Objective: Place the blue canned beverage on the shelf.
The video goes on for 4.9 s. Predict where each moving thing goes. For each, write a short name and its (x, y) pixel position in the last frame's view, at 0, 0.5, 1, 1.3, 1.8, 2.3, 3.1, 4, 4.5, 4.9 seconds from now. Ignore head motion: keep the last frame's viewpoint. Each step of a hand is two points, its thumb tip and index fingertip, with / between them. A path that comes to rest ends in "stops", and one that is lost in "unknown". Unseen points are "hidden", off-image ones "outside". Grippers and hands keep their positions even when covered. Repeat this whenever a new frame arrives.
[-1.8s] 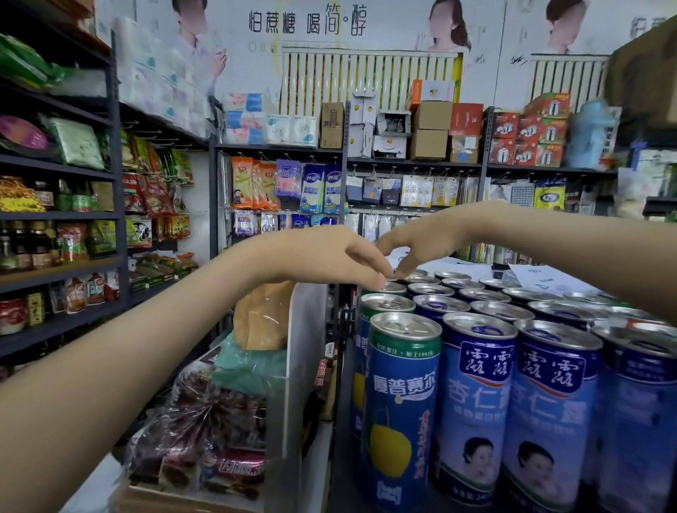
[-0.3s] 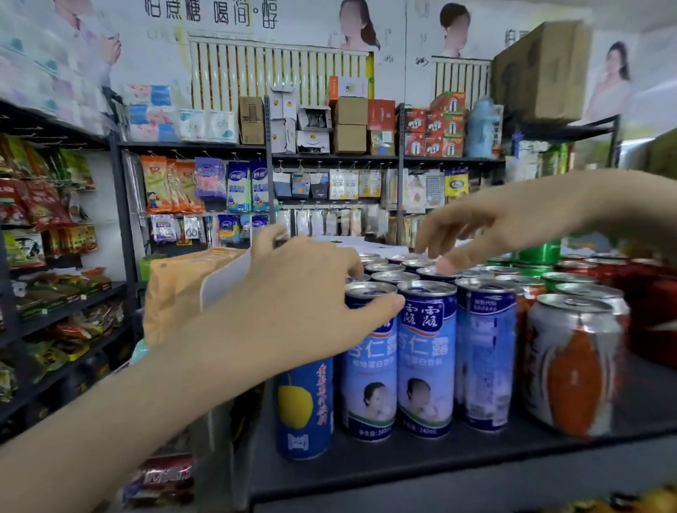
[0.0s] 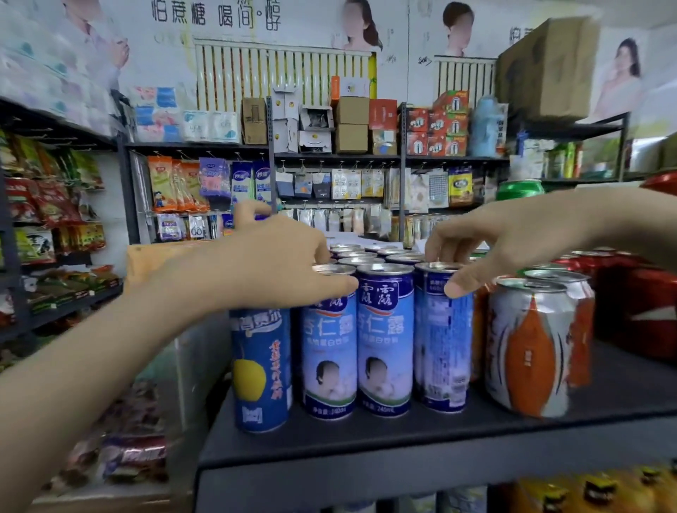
left hand: (366, 271)/(324, 265) (431, 282)/(381, 268) (425, 230)/(383, 246) (423, 283)/(400, 262) (438, 286)/(394, 267) (445, 267)/(400, 262) (363, 263)/(359, 263) (366, 252)/(363, 253) (358, 251)/(354, 253) (394, 218)/(385, 230)
right hand: (438, 298)/(426, 274) (446, 293)/(402, 271) (433, 250)/(399, 246) (426, 250)/(411, 263) (444, 284)/(397, 249) (454, 289)/(403, 254) (419, 271)/(376, 258) (404, 257)/(371, 253) (371, 243)/(369, 248) (392, 226)/(385, 225)

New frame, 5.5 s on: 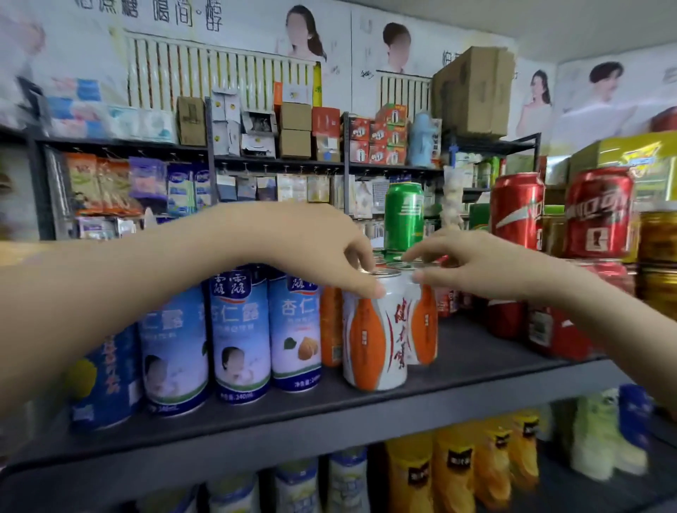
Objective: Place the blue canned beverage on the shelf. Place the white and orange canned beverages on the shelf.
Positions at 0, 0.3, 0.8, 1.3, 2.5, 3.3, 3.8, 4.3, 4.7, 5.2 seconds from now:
white and orange can: (376, 330) (368, 329) (372, 315) (360, 316) (372, 328) stops
white and orange can: (419, 317) (411, 313) (407, 310) (407, 313) (433, 322) stops
left hand: (390, 288)/(376, 272) (409, 282)/(371, 271) (412, 311)/(379, 259) (418, 333)/(340, 296) (397, 273)/(387, 216) (330, 243)/(334, 241) (336, 267)/(335, 259) (326, 237)/(325, 236) (327, 260)/(321, 256) (336, 245)/(321, 242)
right hand: (407, 273)/(395, 258) (424, 309)/(414, 261) (405, 339)/(428, 255) (415, 340)/(447, 258) (469, 312)/(438, 247) (378, 231)/(353, 230) unknown

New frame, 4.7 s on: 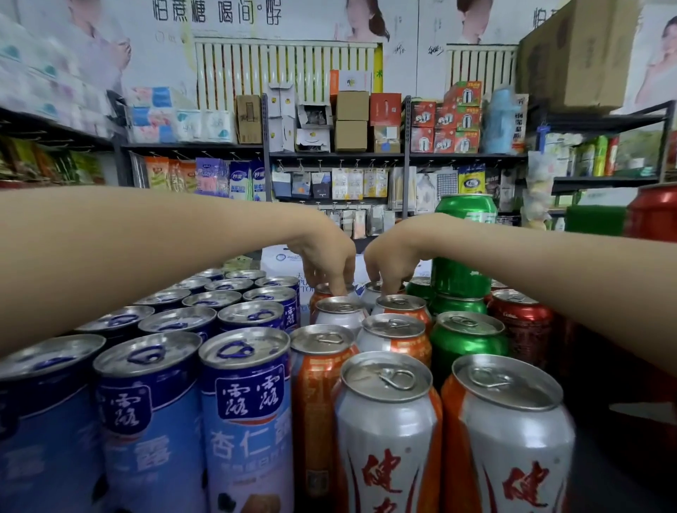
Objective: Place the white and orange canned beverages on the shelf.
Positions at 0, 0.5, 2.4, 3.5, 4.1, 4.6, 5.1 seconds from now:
white and orange can: (387, 442) (387, 442) (387, 442) (387, 442) (377, 472) (363, 510) outside
white and orange can: (508, 442) (508, 442) (508, 442) (508, 442) (508, 442) (463, 455) (463, 461)
left hand: (347, 300)/(345, 289) (358, 282)/(343, 272) (417, 343)/(408, 327) unknown
right hand: (384, 299)/(390, 291) (371, 296)/(369, 271) (522, 359)/(470, 330) (444, 351)/(392, 316) unknown

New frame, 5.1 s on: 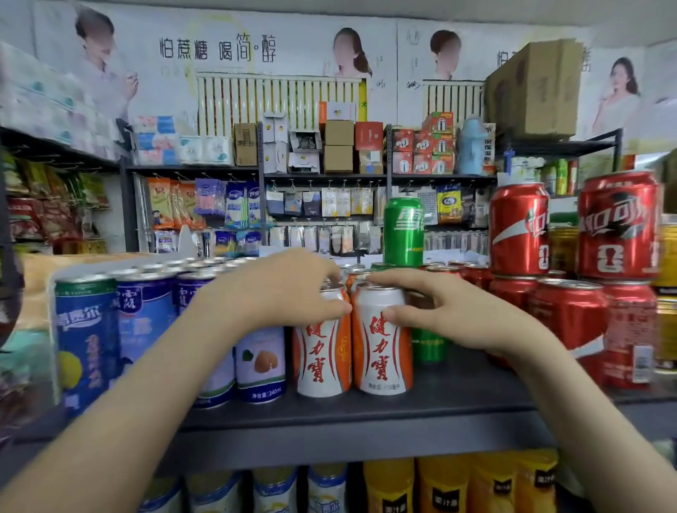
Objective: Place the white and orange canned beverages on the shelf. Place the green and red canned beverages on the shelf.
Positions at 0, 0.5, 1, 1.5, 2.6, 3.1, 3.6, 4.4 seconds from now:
green Sprite can: (404, 232) (404, 232) (404, 232) (404, 232) (401, 229) (422, 196) (455, 294) (442, 327)
left hand: (357, 303)/(350, 277) (334, 258)/(330, 264) (332, 279)/(323, 280) (329, 281)/(304, 280) (374, 251)/(370, 256) (400, 298)/(392, 277) (406, 309)/(402, 268) (458, 366)/(438, 315)
right hand: (381, 310)/(358, 271) (386, 255)/(354, 241) (382, 292)/(348, 279) (379, 289)/(351, 279) (382, 218)/(409, 218) (398, 185)/(418, 179) (422, 279)/(443, 261) (484, 352)/(490, 306)

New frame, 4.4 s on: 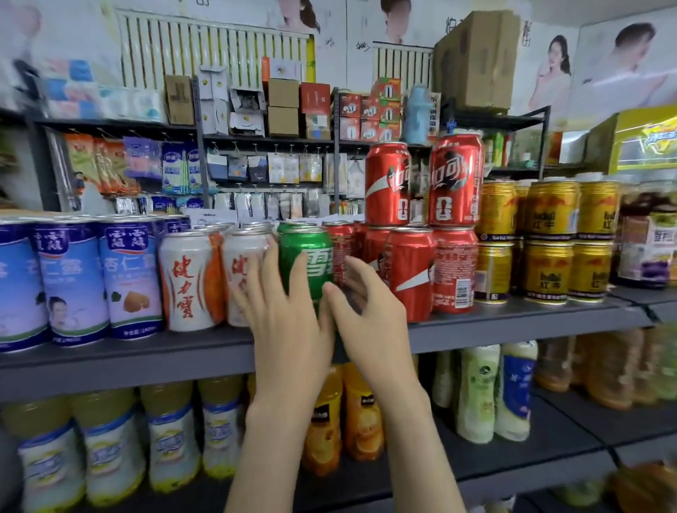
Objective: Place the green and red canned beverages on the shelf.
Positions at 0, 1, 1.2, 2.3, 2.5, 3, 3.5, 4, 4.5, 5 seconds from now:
red Coca-Cola can: (388, 184) (388, 184) (391, 188) (350, 196) (349, 200) (345, 200) (344, 206) (346, 241) (346, 263) hidden
left hand: (314, 300)/(299, 258) (421, 146)/(385, 104) (423, 157)/(370, 133) (368, 190)/(356, 161) (366, 193)/(354, 166) (353, 198)/(340, 166) (353, 205)/(339, 174) (359, 235)/(343, 203) (360, 245)/(350, 218) (441, 254)/(410, 228)
right hand: (324, 284)/(336, 248) (479, 115)/(492, 84) (465, 128)/(443, 129) (452, 156)/(439, 144) (451, 155)/(442, 146) (448, 156)/(444, 147) (449, 157)/(445, 147) (445, 157)/(440, 146) (447, 156)/(444, 150) (453, 146)/(465, 128)

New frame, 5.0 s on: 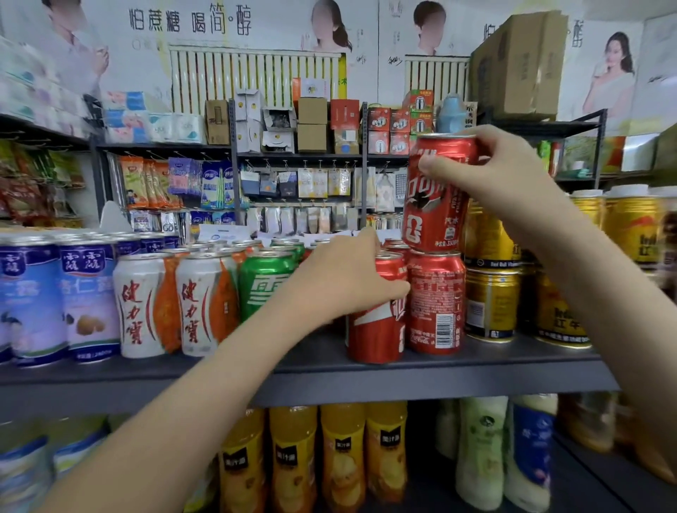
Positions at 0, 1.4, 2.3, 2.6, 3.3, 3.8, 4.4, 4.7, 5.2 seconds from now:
red Coca-Cola can: (438, 194) (385, 305) (395, 313) stops
red Coca-Cola can: (377, 315) (327, 308) (322, 323) stops
left hand: (413, 285)/(384, 252) (370, 290)/(347, 249) (333, 233)/(337, 228) (335, 234)/(339, 227) (341, 243)/(338, 242) (363, 244)/(366, 236) (364, 229)/(366, 229) (343, 243)/(331, 244) (347, 243)/(339, 241)
right hand: (417, 159)/(439, 138) (379, 274)/(372, 239) (371, 226)/(354, 217) (358, 234)/(346, 222) (356, 240)/(360, 243) (399, 249)/(396, 244) (388, 234)/(368, 218) (376, 252)/(357, 239) unknown

